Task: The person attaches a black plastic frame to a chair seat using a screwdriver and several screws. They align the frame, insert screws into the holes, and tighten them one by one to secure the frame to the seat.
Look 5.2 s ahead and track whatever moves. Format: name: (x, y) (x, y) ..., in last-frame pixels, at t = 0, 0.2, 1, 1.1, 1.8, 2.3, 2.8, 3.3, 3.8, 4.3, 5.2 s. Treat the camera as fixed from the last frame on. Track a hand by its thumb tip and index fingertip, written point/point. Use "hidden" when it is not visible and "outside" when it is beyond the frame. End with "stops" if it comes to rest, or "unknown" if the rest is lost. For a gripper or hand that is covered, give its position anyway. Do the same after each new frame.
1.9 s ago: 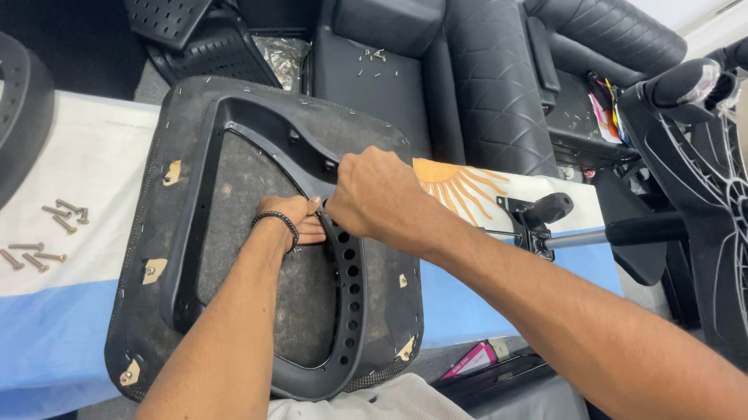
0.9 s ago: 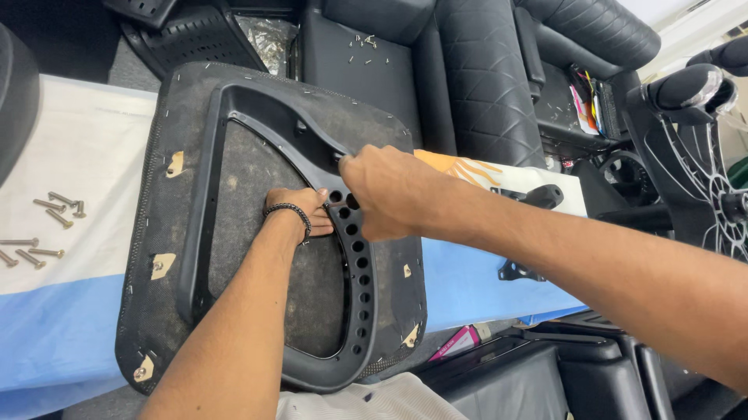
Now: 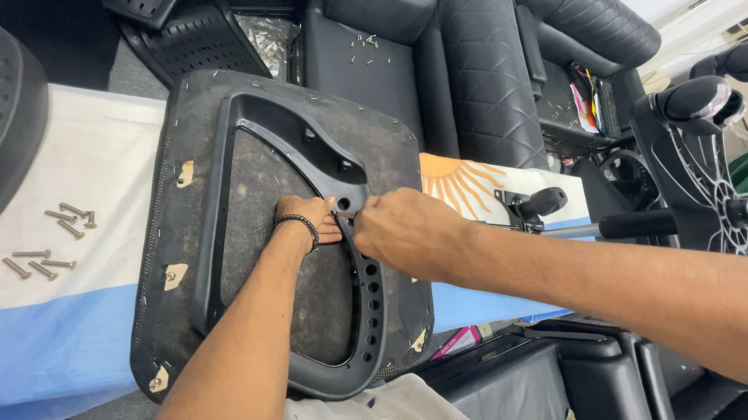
black-handled screwdriver: (352, 216) (343, 210) (345, 205) (355, 207) (356, 209) (343, 208) (344, 206) (337, 203) (359, 199) (337, 203) (341, 204)
right hand: (397, 238)/(403, 239) (382, 246)/(388, 242) (381, 232)/(373, 212) (367, 202)/(384, 209) (379, 225)/(395, 223) (384, 228)/(371, 210) (357, 203)/(381, 213) (372, 224)/(359, 201) (371, 206)/(385, 184) (375, 207)/(379, 207) (380, 214)/(380, 208)

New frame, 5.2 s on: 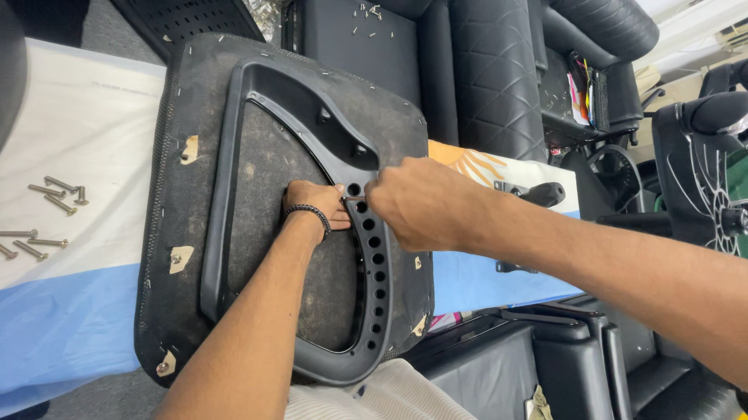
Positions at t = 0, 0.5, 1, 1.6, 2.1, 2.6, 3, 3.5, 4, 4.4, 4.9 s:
black-handled screwdriver: (361, 198) (367, 201) (371, 196) (405, 192) (409, 257) (416, 277) (413, 283) (411, 283) (413, 284) (415, 283) (434, 316)
black plastic armrest frame: (344, 174) (344, 176) (338, 174) (336, 164) (335, 177) (335, 177) (335, 177) (335, 177) (335, 177) (335, 177) (323, 174)
small silver screw: (344, 198) (341, 198) (338, 198) (324, 197) stops
small silver screw: hidden hidden hidden (302, 223) (282, 226) (308, 252) (326, 257) (332, 260) (333, 261) (332, 261) (315, 255)
left hand: (340, 186)/(337, 198) (339, 186)/(338, 197) (331, 185)/(329, 196) (322, 173)/(316, 179) (285, 236)/(283, 224) (310, 259)/(308, 255) (330, 267)/(326, 256) (335, 270)/(331, 261) (333, 269)/(330, 261) (335, 272)/(332, 264) (319, 266)/(318, 265)
right hand: (402, 212)/(401, 205) (403, 219)/(384, 185) (386, 200)/(400, 202) (419, 206)/(399, 201) (422, 275)/(405, 261) (429, 297)/(409, 282) (426, 302)/(407, 289) (425, 302)/(406, 287) (426, 302)/(408, 289) (430, 302)/(411, 289) (449, 340)/(447, 308)

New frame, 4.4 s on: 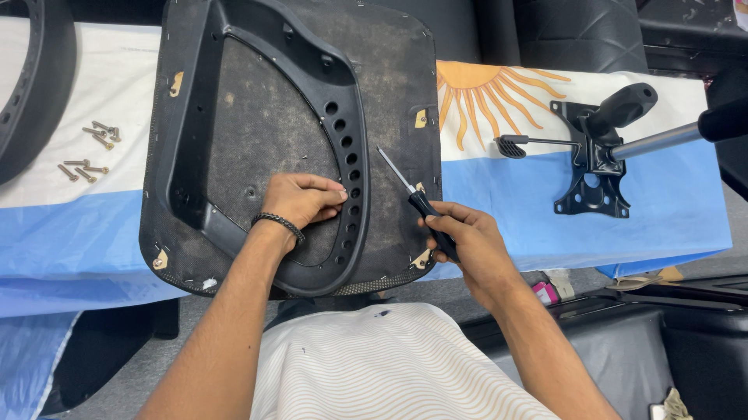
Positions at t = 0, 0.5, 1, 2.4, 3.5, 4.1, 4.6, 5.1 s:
black-handled screwdriver: (418, 202) (397, 203) (390, 196) (367, 175) (363, 176) (369, 165) (353, 171) (358, 170)
small silver screw: (344, 190) (335, 190) (341, 189) (348, 190) (327, 188) (335, 191) stops
left hand: (342, 196)/(341, 190) (331, 193)/(337, 199) (349, 205)/(350, 194) (352, 206)/(356, 197) (354, 203)/(354, 191) (357, 206)/(361, 200) (363, 207)/(366, 198) (366, 206)/(366, 199)
right hand: (432, 219)/(418, 212) (411, 225)/(416, 198) (400, 220)/(410, 191) (381, 186)/(376, 159) (397, 183)/(371, 149) (392, 149)/(428, 168) (385, 169)/(398, 156) (384, 179)/(371, 154)

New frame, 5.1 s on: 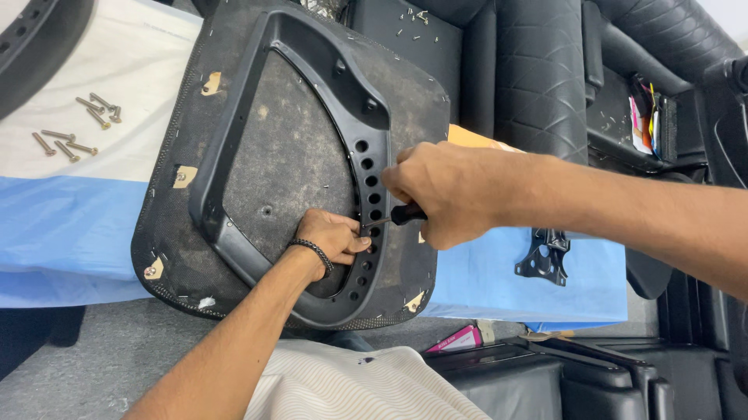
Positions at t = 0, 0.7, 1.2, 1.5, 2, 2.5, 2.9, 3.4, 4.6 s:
black-handled screwdriver: (401, 215) (393, 203) (395, 203) (398, 208) (400, 204) (389, 196) (396, 193) (387, 196) (400, 190)
right hand: (427, 229)/(415, 202) (420, 210)/(395, 169) (415, 189)/(439, 195) (442, 209)/(398, 176) (415, 187)/(436, 207) (411, 181)/(393, 174) (402, 178)/(420, 184) (419, 187)/(411, 182) (424, 191)/(403, 168)

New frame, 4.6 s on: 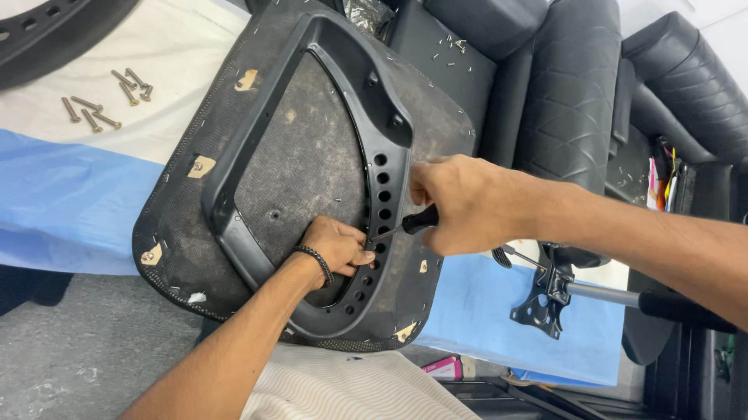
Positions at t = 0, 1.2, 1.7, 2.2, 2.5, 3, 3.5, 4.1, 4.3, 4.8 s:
black-handled screwdriver: (415, 222) (394, 230) (404, 226) (430, 182) (406, 236) (403, 272) (397, 283) (423, 303) (427, 307) (435, 305)
small silver screw: (367, 239) (367, 243) (367, 242) (349, 235) stops
small silver screw: (338, 201) (338, 201) (338, 201) (338, 201) (321, 202) (328, 243) (306, 308) (318, 315) (320, 317) (312, 316)
left hand: (370, 256)/(371, 248) (371, 253)/(374, 247) (368, 253)/(367, 244) (324, 207)/(322, 193) (320, 204)/(321, 193) (321, 239)/(323, 235) (294, 302)/(301, 290) (297, 308)/(303, 292) (301, 307)/(307, 293) (294, 306)/(300, 294)
right hand: (439, 229)/(422, 200) (425, 226)/(416, 223) (425, 223)/(424, 223) (451, 192)/(437, 192) (424, 250)/(411, 243) (420, 287)/(408, 274) (414, 296)/(399, 284) (444, 314)/(425, 308) (447, 317)/(428, 310) (454, 314)/(434, 307)

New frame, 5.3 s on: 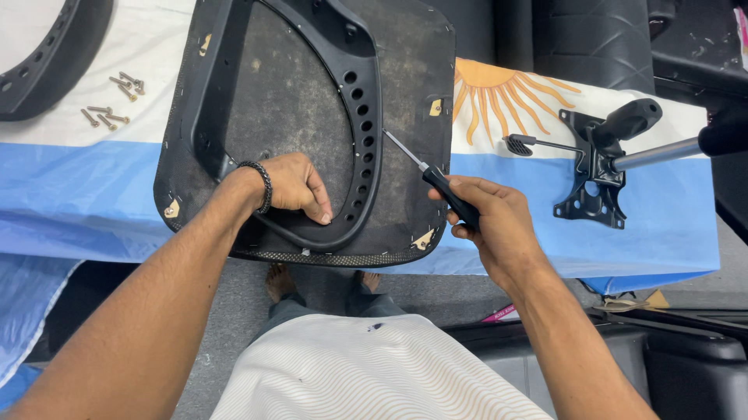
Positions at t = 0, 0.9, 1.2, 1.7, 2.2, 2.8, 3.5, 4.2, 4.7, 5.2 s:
black-handled screwdriver: (434, 177) (399, 192) (393, 207) (386, 224) (383, 213) (365, 199) (362, 197) (339, 208) (348, 206) (332, 204)
small silver screw: (330, 219) (329, 222) (334, 223) (339, 224) (338, 225) (343, 228) (344, 229) (308, 218) (311, 212) (301, 209)
left hand: (324, 222)/(327, 213) (321, 224)/(341, 205) (321, 247)/(328, 234) (331, 236)/(339, 222) (328, 236)/(341, 229) (332, 240)/(345, 230) (334, 240)/(347, 230) (339, 239)/(350, 229) (341, 236)/(353, 223) (342, 232)/(354, 221)
right hand: (455, 183)/(438, 183) (415, 208)/(412, 192) (407, 225)/(407, 207) (397, 241)/(401, 221) (399, 233)/(388, 202) (390, 207)/(367, 183) (386, 200)/(362, 183) (366, 208)/(376, 174) (375, 209)/(393, 218) (359, 207)/(336, 200)

